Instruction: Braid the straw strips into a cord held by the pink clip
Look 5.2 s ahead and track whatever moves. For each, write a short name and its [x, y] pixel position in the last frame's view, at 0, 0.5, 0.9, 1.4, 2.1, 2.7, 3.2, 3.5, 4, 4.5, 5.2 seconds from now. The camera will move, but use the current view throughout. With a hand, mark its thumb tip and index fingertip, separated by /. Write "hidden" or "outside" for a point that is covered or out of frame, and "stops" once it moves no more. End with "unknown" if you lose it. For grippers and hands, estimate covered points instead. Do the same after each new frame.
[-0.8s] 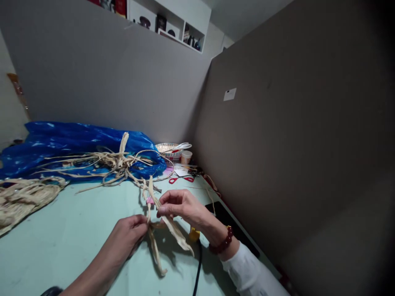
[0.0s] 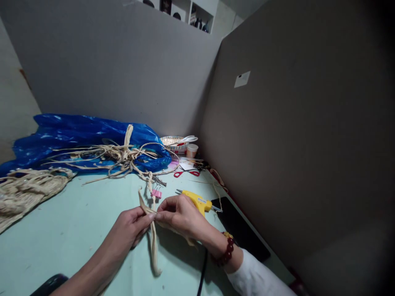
wide straw strip: [157, 216] [165, 220] [161, 210] [163, 209] [158, 243] [168, 246] [168, 245] [167, 247] [165, 250] [160, 245] [164, 255]
left hand: [160, 213]/[153, 222] [160, 212]/[156, 220] [162, 211]/[155, 220] [160, 212]/[149, 221] [158, 212]/[150, 221] [163, 217]/[156, 222] [161, 217]/[156, 221] [163, 220]/[156, 224] [164, 220]/[148, 226] [159, 220]/[154, 225] [163, 221]/[160, 222]
right hand: [156, 216]/[158, 219] [171, 220]/[162, 217] [169, 210]/[170, 205] [167, 193]/[167, 190] [181, 279]/[171, 275] [156, 222]/[162, 220] [161, 217]/[163, 218] [159, 220]/[159, 222] [152, 218]/[159, 222] [154, 212]/[161, 213] [148, 213]/[152, 212]

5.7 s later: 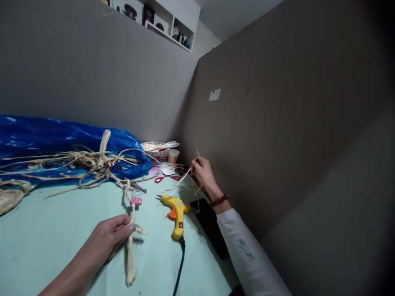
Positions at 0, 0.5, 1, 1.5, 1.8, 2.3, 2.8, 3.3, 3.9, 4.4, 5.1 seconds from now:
thin straw strip: hidden hidden [195, 175] [190, 187] [160, 208] [139, 221] [141, 216] [138, 221] [138, 222] [140, 226] [136, 223]
left hand: [143, 222]/[133, 233] [141, 222]/[130, 233] [141, 223]/[128, 233] [142, 223]/[129, 233] [141, 221]/[129, 233] [136, 226]/[135, 232] [140, 220]/[132, 229] [140, 222]/[132, 232] [141, 222]/[133, 228] [140, 222]/[130, 237] [137, 227]/[127, 241]
right hand: [193, 161]/[190, 165] [189, 186]/[192, 181] [193, 179]/[195, 176] [174, 173]/[173, 174] [142, 195]/[147, 201] [138, 218]/[141, 236] [144, 215]/[147, 228] [139, 221]/[135, 225] [140, 220]/[139, 226] [144, 222]/[141, 226] [140, 226]/[145, 228]

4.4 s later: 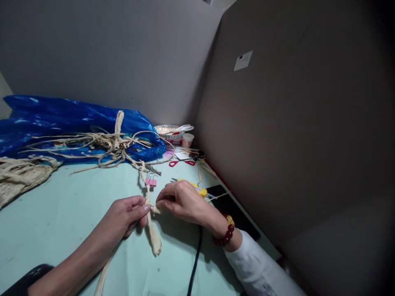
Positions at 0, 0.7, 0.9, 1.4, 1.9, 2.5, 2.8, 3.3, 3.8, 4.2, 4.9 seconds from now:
thin straw strip: [156, 207] [152, 204] [153, 205] [160, 198] [165, 186] [164, 188] [164, 191] [193, 199] [151, 205] stops
left hand: [155, 204]/[147, 217] [153, 208]/[144, 220] [156, 205]/[143, 221] [152, 203]/[137, 216] [153, 204]/[135, 217] [155, 204]/[140, 217] [157, 204]/[142, 218] [155, 201]/[145, 214] [155, 204]/[150, 213] [155, 201]/[148, 216] [153, 202]/[148, 213]
right hand: [160, 204]/[157, 207] [156, 207]/[161, 209] [157, 207]/[160, 210] [170, 192]/[168, 195] [179, 170]/[179, 172] [181, 162]/[180, 166] [184, 161]/[181, 164] [186, 164]/[184, 168] [158, 206]/[159, 209] [160, 208]/[160, 213] [152, 208]/[155, 216]

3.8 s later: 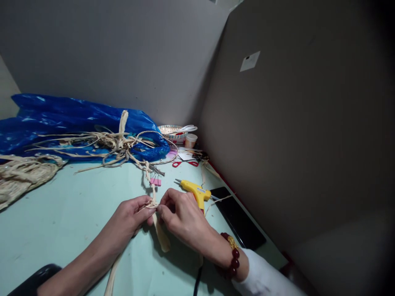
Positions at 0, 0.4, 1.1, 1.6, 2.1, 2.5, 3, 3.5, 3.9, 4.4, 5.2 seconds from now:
thin straw strip: [156, 206] [158, 207] [157, 207] [200, 226] [193, 230] [125, 262] [128, 267] [122, 284] [125, 291] [132, 280] [130, 271]
left hand: [159, 205]/[154, 214] [160, 202]/[152, 217] [158, 203]/[153, 214] [157, 213]/[151, 218] [160, 210]/[160, 213] [159, 207]/[158, 208] [157, 203]/[155, 196] [155, 209]/[156, 202] [155, 208]/[149, 226] [159, 205]/[148, 217] [155, 208]/[150, 221]
right hand: [163, 207]/[163, 211] [165, 209]/[165, 214] [157, 209]/[160, 217] [158, 226]/[151, 226] [149, 235]/[143, 226] [150, 209]/[150, 212] [154, 205]/[148, 200] [152, 207]/[154, 216] [153, 209]/[159, 218] [153, 207]/[161, 218] [149, 211]/[159, 221]

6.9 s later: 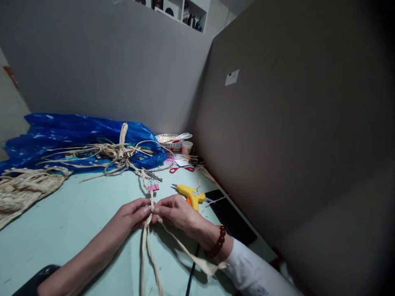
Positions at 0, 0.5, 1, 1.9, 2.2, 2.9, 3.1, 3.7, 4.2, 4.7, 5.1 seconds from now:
braided straw cord with pink clip: [152, 210] [151, 214] [150, 215] [146, 213] [148, 216] [147, 214] [146, 215] [146, 212] [149, 211] [151, 218] [150, 219]
left hand: [158, 207]/[156, 209] [159, 213]/[152, 220] [152, 213]/[143, 227] [152, 211]/[147, 220] [155, 217]/[148, 228] [153, 220]/[148, 245] [151, 226]/[150, 240] [158, 240]/[161, 241] [159, 209]/[154, 215] [159, 213]/[153, 222] [157, 218]/[147, 228]
right hand: [152, 209]/[152, 222] [157, 216]/[153, 227] [158, 217]/[167, 226] [152, 204]/[150, 210] [147, 219]/[153, 228] [151, 216]/[155, 230] [150, 217]/[159, 228] [146, 214]/[146, 223] [148, 212]/[151, 226] [158, 216]/[152, 210] [158, 218]/[162, 223]

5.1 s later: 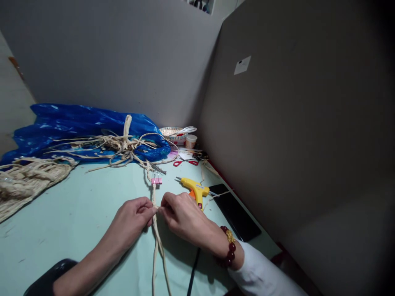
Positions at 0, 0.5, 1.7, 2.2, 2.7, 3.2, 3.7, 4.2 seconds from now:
left hand: [161, 209]/[152, 218] [159, 208]/[153, 215] [158, 205]/[155, 212] [156, 209]/[152, 215] [160, 206]/[152, 220] [159, 208]/[153, 218] [154, 209]/[154, 212] [152, 211]/[152, 228]
right hand: [162, 209]/[166, 214] [167, 211]/[167, 215] [153, 208]/[147, 221] [158, 209]/[158, 217] [159, 198]/[159, 207] [156, 214]/[160, 216] [152, 207]/[157, 215] [154, 207]/[160, 212]

